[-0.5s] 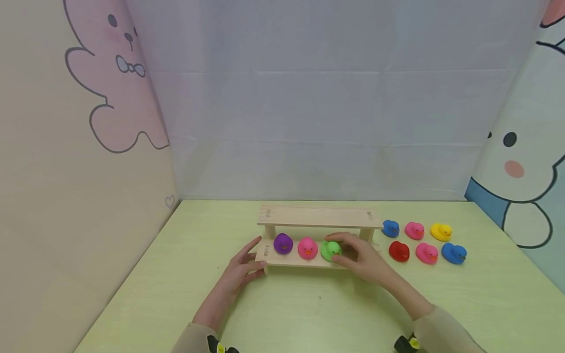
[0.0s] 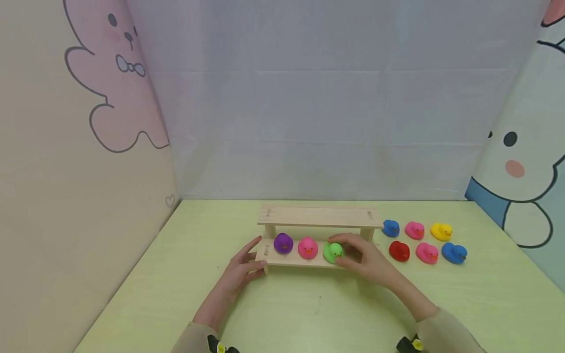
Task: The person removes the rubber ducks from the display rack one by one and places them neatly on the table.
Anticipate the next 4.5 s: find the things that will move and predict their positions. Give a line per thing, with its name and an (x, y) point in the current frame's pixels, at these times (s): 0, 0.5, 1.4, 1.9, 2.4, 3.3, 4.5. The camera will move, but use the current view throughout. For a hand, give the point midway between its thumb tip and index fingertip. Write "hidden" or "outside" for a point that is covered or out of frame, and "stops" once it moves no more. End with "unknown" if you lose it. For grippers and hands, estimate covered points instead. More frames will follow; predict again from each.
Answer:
green rubber duck: (333, 252) (334, 253) (362, 256) (385, 260) (398, 270) (413, 284) (414, 283)
right hand: (330, 251) (332, 252) (361, 255) (383, 259) (399, 267) (412, 283) (414, 284)

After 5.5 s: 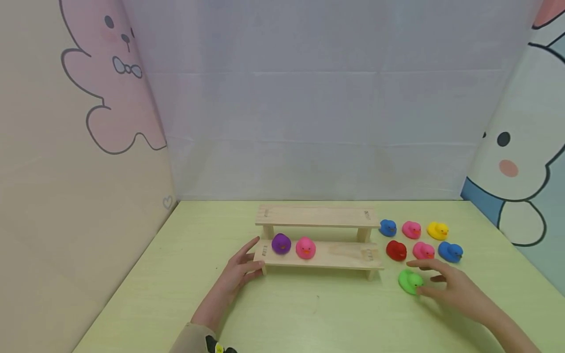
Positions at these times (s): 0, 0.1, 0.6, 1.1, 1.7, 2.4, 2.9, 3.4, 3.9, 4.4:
pink rubber duck: (305, 248) (305, 248) (305, 248) (305, 248) (305, 248) (305, 249) (305, 249) (310, 252) (321, 254) (331, 253)
right hand: (408, 277) (406, 274) (386, 262) (360, 254) (326, 249) (303, 248) (302, 248) (307, 251) (320, 253) (332, 251)

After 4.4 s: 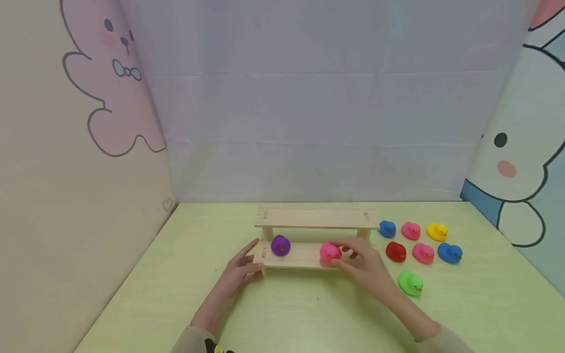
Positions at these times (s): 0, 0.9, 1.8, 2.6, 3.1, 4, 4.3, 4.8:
pink rubber duck: (330, 254) (344, 252) (355, 250) (375, 248) (392, 250) (419, 254) (424, 257) (435, 272)
right hand: (331, 252) (344, 250) (357, 249) (376, 248) (391, 249) (420, 255) (426, 259) (437, 273)

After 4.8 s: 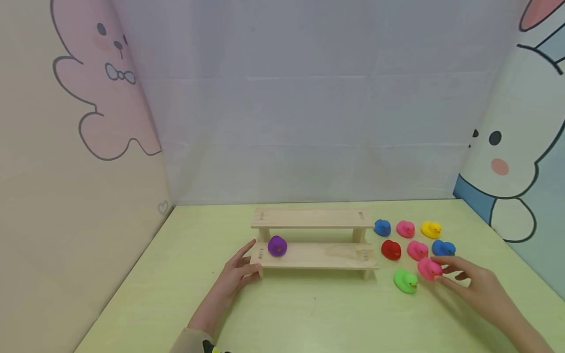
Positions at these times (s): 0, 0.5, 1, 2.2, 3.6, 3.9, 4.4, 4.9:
pink rubber duck: (430, 269) (432, 279) stops
right hand: (433, 270) (434, 280) (436, 279) (436, 279) (343, 236) (315, 238) (284, 241) (274, 244)

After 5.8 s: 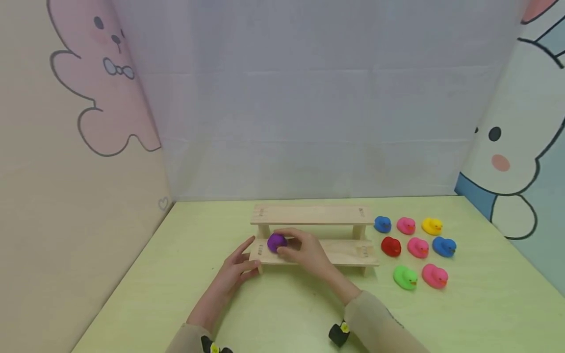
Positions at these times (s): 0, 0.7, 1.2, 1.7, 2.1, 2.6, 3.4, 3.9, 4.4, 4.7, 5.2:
purple rubber duck: (277, 243) (277, 244) (278, 244) (283, 245) (303, 246) (340, 243) (390, 238) (424, 242) (450, 253) (459, 263) (463, 274)
right hand: (274, 241) (274, 241) (275, 241) (280, 244) (302, 244) (341, 241) (392, 237) (426, 242) (451, 254) (460, 263) (465, 274)

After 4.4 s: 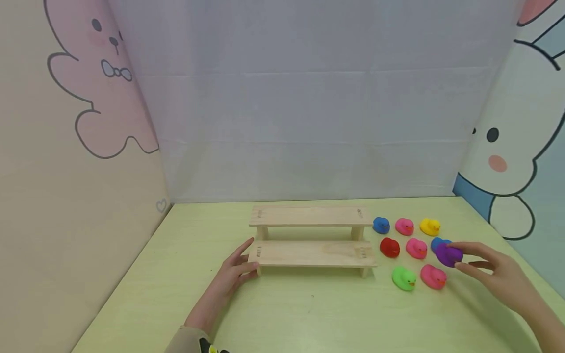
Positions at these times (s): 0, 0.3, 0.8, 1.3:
purple rubber duck: (448, 254) (457, 264) (461, 275) (464, 275)
right hand: (449, 254) (458, 264) (463, 275) (466, 273)

